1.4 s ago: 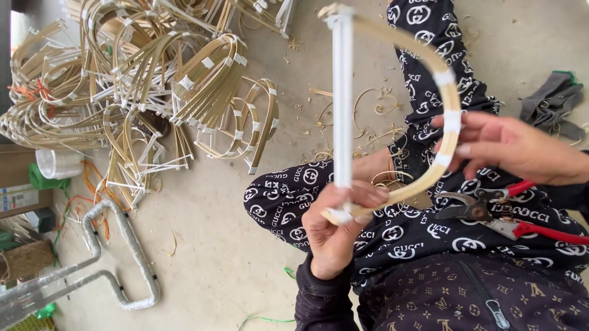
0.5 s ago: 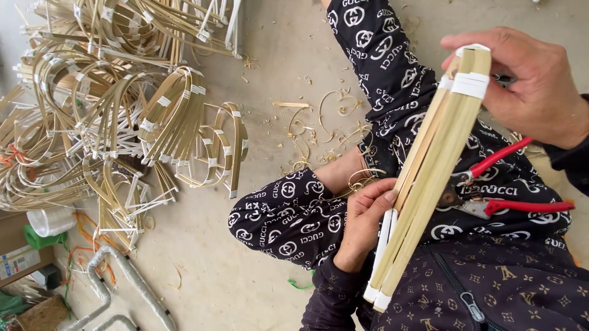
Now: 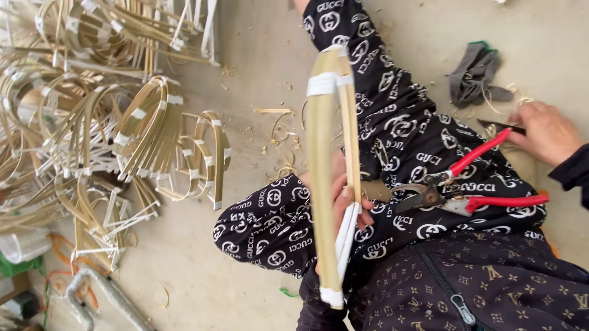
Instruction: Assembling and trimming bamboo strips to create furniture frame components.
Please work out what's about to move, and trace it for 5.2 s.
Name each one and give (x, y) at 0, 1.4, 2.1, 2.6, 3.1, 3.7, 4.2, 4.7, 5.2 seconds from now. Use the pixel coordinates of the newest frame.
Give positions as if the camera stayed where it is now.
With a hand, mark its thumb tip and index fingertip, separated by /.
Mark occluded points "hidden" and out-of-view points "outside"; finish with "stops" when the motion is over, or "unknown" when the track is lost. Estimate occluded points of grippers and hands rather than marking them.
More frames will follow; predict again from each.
D-shaped bamboo frame with white crossbar: (333, 175) (429, 201) (417, 199) (411, 212) (407, 209) (412, 211) (416, 212) (407, 197) (412, 222)
wooden-handled knife: (511, 129) (409, 236) (407, 244) (447, 219) (436, 222) (436, 220) (442, 211) (409, 237) (428, 226)
left hand: (348, 189)/(358, 175) (347, 193)/(363, 188) (343, 204)/(355, 198) (336, 223)/(350, 218) (341, 224)/(354, 219) (342, 231)/(355, 225) (357, 227)/(370, 221) (354, 215)/(364, 199) (347, 244)/(358, 236)
right hand: (507, 132)/(517, 121) (388, 230)/(366, 193) (388, 234)/(366, 209) (411, 205)/(415, 205) (410, 217)/(402, 213) (414, 215)/(402, 209) (420, 192)/(405, 184) (393, 226)/(375, 201) (410, 212)/(399, 204)

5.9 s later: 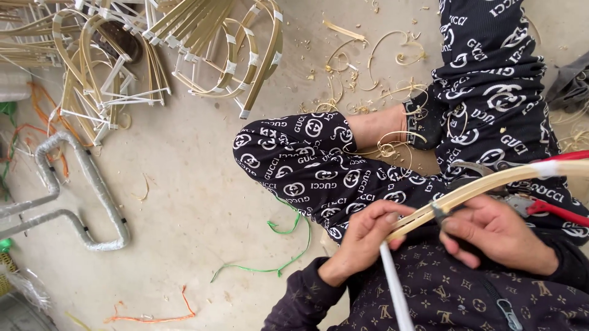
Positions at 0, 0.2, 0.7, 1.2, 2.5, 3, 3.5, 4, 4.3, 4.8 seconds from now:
D-shaped bamboo frame with white crossbar: (479, 225) (473, 231) (474, 226) (456, 245) (433, 239) (406, 237) (413, 247) (396, 249) (410, 246) (401, 244)
wooden-handled knife: (465, 244) (477, 237) (461, 244) (470, 245) (445, 217) (455, 235) (460, 245) (450, 242) (457, 248) (455, 221)
left hand: (393, 216)/(410, 213) (380, 222)/(395, 220) (384, 220)/(400, 219) (354, 249)/(371, 247) (382, 235)/(401, 234) (403, 213)/(417, 199) (395, 227)/(410, 216) (385, 232)/(397, 221) (391, 226)/(406, 213) (398, 230)/(409, 213)
right hand: (452, 224)/(435, 208) (459, 219)/(444, 209) (446, 228)/(431, 212) (462, 227)/(456, 224) (440, 203)/(425, 193) (430, 209)/(411, 195) (428, 217)/(407, 202) (423, 217)/(404, 215) (422, 222)/(402, 211) (431, 224)/(429, 190)

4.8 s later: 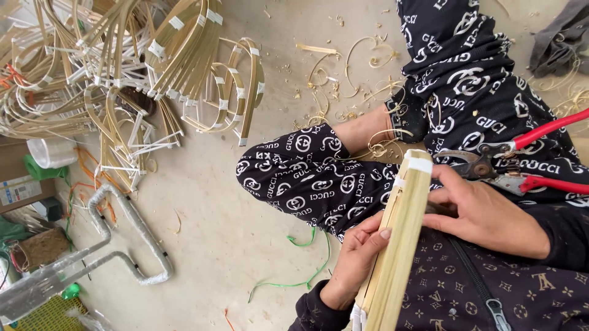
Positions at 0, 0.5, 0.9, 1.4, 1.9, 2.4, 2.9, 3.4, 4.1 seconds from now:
D-shaped bamboo frame with white crossbar: (396, 244) (313, 207) (357, 223) (363, 229) (393, 237) (398, 237) (402, 221) (412, 195) (398, 154)
wooden-handled knife: (446, 213) (471, 209) (494, 205) (483, 222) (475, 226) (476, 225) (484, 210) (476, 228) (483, 226)
left hand: (389, 230)/(401, 212) (376, 216)/(397, 200) (377, 215)/(389, 196) (373, 196)/(384, 182) (380, 201)/(394, 189) (379, 203)/(394, 193) (381, 203)/(390, 183) (379, 187)/(392, 181) (381, 194)/(395, 187)
right hand: (422, 220)/(418, 186) (415, 197)/(388, 168) (415, 169)/(388, 144) (416, 183)/(400, 181) (398, 197)/(389, 184) (403, 192)/(396, 185) (411, 168)/(392, 158) (394, 196)/(375, 170) (401, 189)/(385, 174)

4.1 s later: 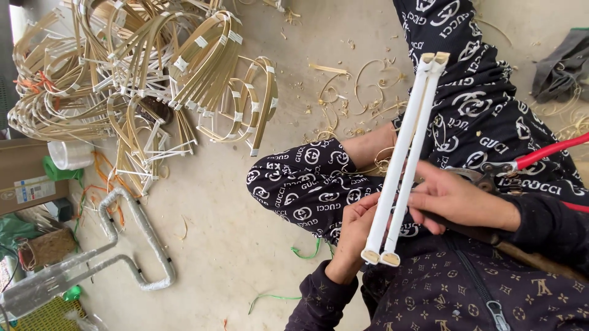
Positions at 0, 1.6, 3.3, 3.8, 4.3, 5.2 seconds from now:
D-shaped bamboo frame with white crossbar: (403, 165) (386, 109) hidden hidden (378, 115) (458, 165)
wooden-handled knife: (483, 237) hidden (474, 90) (447, 87) (442, 128) (432, 215)
left hand: (386, 203)/(399, 197) (386, 139)/(375, 119) unknown
right hand: (405, 199)/(391, 184) (393, 126)/(377, 117) (455, 70)/(449, 55) (440, 87)/(428, 70) unknown

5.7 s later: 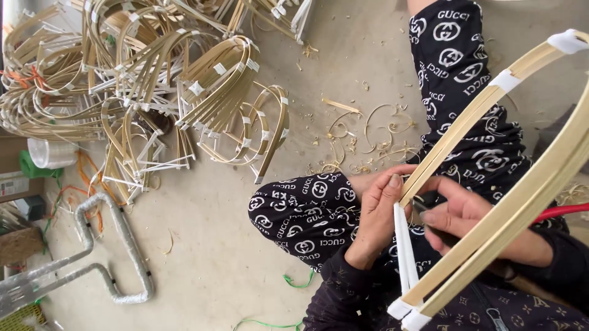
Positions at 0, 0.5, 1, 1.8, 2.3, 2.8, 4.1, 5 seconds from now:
D-shaped bamboo frame with white crossbar: (492, 184) (508, 185) (479, 182) (396, 168) (363, 163) (414, 182) (472, 203) (424, 210)
wooden-handled knife: (456, 241) (466, 247) (524, 246) (475, 170) (468, 185) (435, 188) (507, 264) (550, 217)
right hand: (429, 215)/(408, 191) (431, 209)/(413, 187) (444, 188)/(421, 181) (454, 153)/(441, 133) (444, 161)/(430, 146) (423, 168)/(413, 153) (442, 206)/(428, 185) (478, 154)/(462, 140)

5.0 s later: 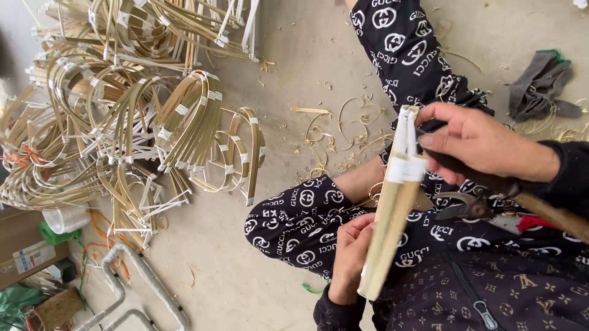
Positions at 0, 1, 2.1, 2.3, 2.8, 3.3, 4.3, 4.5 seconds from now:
D-shaped bamboo frame with white crossbar: (394, 202) (359, 193) hidden hidden hidden hidden hidden hidden
wooden-handled knife: (502, 186) (424, 194) hidden hidden hidden hidden hidden hidden
left hand: (376, 219)/(388, 212) (351, 196)/(358, 185) (239, 160)/(233, 153) (240, 164)/(235, 158) (259, 162)/(252, 154) (265, 163)/(260, 154) (283, 162)/(261, 152) (284, 162)/(263, 152)
right hand: (421, 140)/(407, 129) (420, 195)/(398, 181) (413, 57)/(397, 46) (356, 42)/(345, 24) (357, 31)/outside (357, 31)/outside (353, 31)/outside (352, 30)/outside

